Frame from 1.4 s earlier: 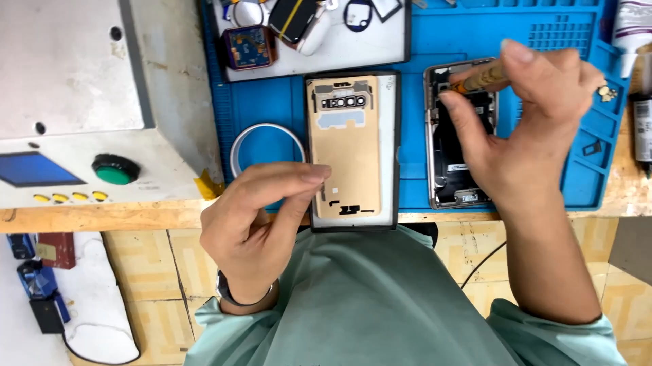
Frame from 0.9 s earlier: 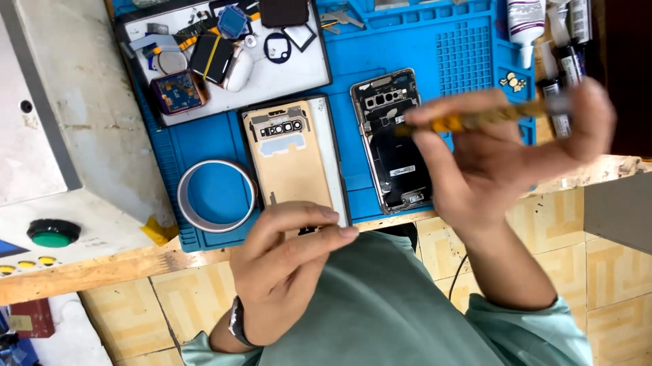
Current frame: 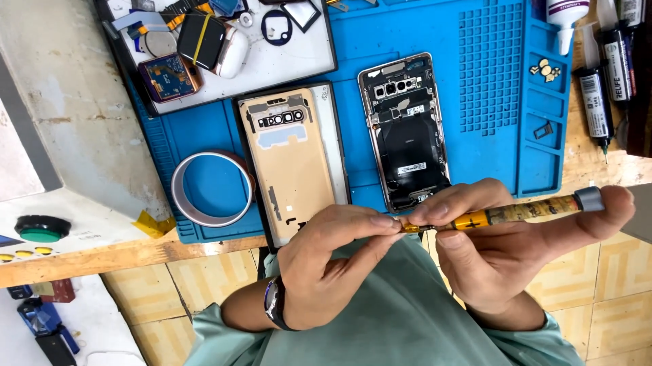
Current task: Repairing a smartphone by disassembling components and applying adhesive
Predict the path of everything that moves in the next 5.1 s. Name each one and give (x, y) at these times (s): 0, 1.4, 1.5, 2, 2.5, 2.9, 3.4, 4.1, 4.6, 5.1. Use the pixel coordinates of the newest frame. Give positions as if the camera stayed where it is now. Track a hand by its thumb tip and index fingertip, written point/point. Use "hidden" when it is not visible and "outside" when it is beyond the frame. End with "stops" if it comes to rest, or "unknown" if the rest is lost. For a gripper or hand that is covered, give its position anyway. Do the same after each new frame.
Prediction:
orange precision screwdriver: (504, 215) (474, 90) (465, 89) (454, 104) (423, 140) (419, 178) (484, 176) (506, 205) (462, 191) outside
left hand: (397, 238)/(383, 223) (296, 225)/(300, 214) (296, 224)/(295, 211) (300, 272)/(306, 237) outside outside outside (368, 280)/(386, 277) (363, 286)/(382, 281) (337, 274)/(344, 274)
right hand: (440, 220)/(598, 198) (440, 107)/(530, 85) (437, 107)/(513, 87) (440, 119)/(505, 100) (445, 118)/(504, 103) (448, 134)/(495, 121) (440, 133)/(499, 111) (438, 151)/(499, 126) (423, 135)/(478, 110) unknown

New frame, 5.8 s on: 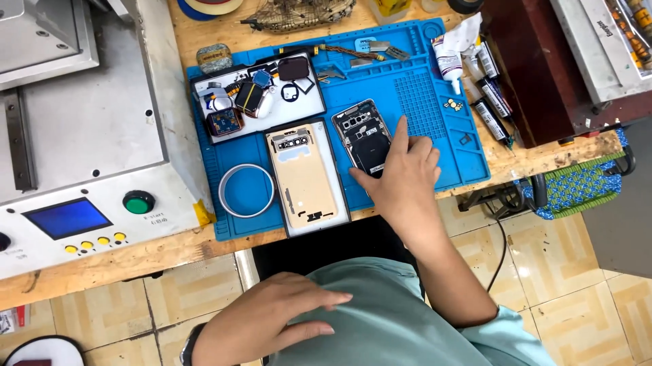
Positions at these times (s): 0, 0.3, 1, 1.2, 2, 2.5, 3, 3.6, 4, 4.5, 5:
smartphone with exposed internals: (367, 144) (366, 135) (372, 86) (357, 80) (357, 53) (359, 70) (367, 60) (365, 63) (364, 66) (365, 68) (363, 74)
left hand: (330, 331)/(349, 298) (303, 277)/(319, 247) (367, 172)/(316, 73) (359, 152)/(337, 86) (336, 109)/(357, 88) (333, 113)/(358, 99) (347, 138)/(295, 103) (346, 139)/(307, 113) (345, 141)/(304, 116) (344, 142)/(301, 129) (345, 142)/(301, 134)
right hand: (351, 172)/(406, 119) (356, 164)/(389, 110) (382, 45)/(326, 44) (379, 52)/(326, 43) (397, 15)/(313, 21) (402, 38)/(311, 54) (409, 26)/(321, 34) (406, 34)/(320, 50) (404, 37)/(322, 56) (406, 38)/(318, 49) (402, 46)/(325, 49)

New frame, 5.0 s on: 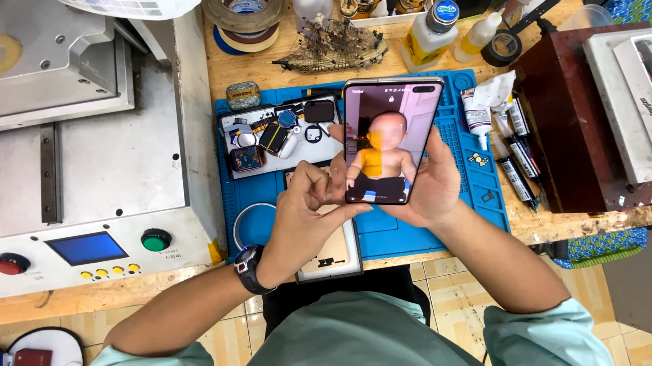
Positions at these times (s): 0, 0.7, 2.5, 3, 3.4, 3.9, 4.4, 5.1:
orange precision screwdriver: hidden hidden hidden hidden hidden (514, 268) (490, 245) (465, 190)
smartphone with exposed internals: (390, 141) (421, 172) (410, 189) stops
left hand: (364, 208)/(321, 197) (330, 206)/(310, 173) (303, 257)/(294, 250) (306, 244)/(294, 243) (331, 244)/(329, 242) (430, 299)/(427, 282) (426, 269)/(424, 254) (408, 233)/(409, 226)
right hand: (434, 131)/(355, 117) (406, 187)/(413, 145) (552, 234)/(557, 215) unknown

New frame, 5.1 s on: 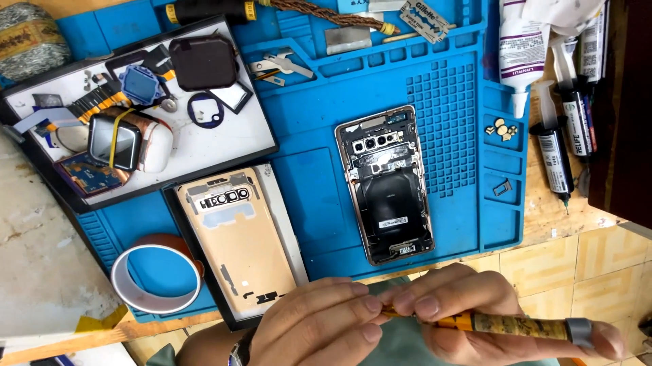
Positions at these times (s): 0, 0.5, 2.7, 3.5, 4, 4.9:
orange precision screwdriver: (494, 324) (496, 311) (474, 168) (486, 202) (490, 215) (494, 220)
gold phone back cover: (236, 242) (236, 242) (244, 238) (246, 243) (247, 253) (247, 253)
left hand: (375, 343)/(377, 325) (376, 340)/(376, 308) (284, 350)/(243, 306) (257, 337)/(262, 331) (433, 329)/(416, 294) (436, 325)/(449, 307)
right hand: (441, 332)/(530, 319) (445, 318)/(432, 299) (468, 169)/(492, 178) (461, 203)/(570, 200) (464, 215)/(533, 209) (463, 205)/(562, 211)

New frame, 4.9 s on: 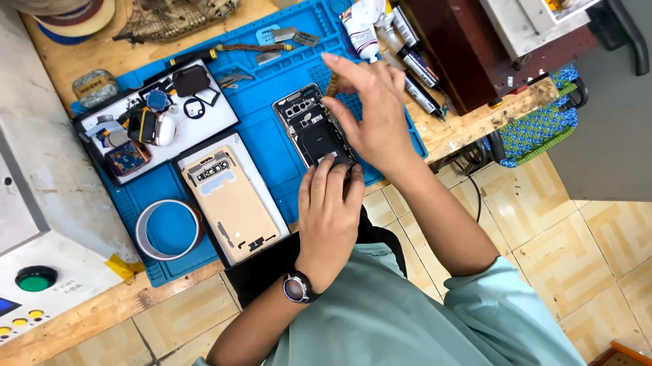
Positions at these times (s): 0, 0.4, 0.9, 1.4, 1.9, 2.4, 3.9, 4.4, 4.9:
tiny white sticker: hidden hidden hidden hidden hidden hidden (271, 227) (308, 156) (315, 106)
left hand: (350, 181)/(357, 170) (333, 215)/(331, 219) outside outside outside outside (251, 238)/(255, 227) (244, 225)/(235, 209) (246, 249)/(235, 238)

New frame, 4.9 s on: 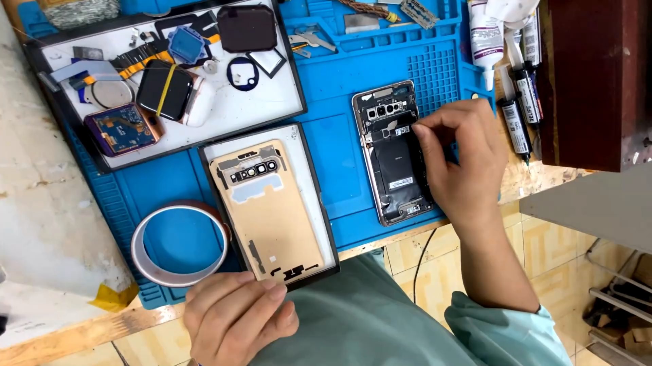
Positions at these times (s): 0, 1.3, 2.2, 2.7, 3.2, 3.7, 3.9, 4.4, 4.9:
tiny white sticker: (413, 126) (403, 129) (400, 129) (400, 128) (404, 129) stops
left hand: (291, 301)/(279, 286) (287, 301)/(280, 286) (290, 301)/(282, 285) (290, 298)/(283, 284) (288, 306)/(281, 287) (289, 324)/(281, 300) (288, 319)/(282, 298) (288, 315)/(284, 294) (292, 299)/(285, 283)
right hand: (421, 120)/(428, 126) (410, 124)/(417, 126) (406, 126)/(410, 124) (407, 126)/(407, 124) (416, 126)/(412, 122) (412, 147)/(405, 138) (409, 146)/(405, 137) (415, 147)/(408, 139) (404, 173)/(410, 131)

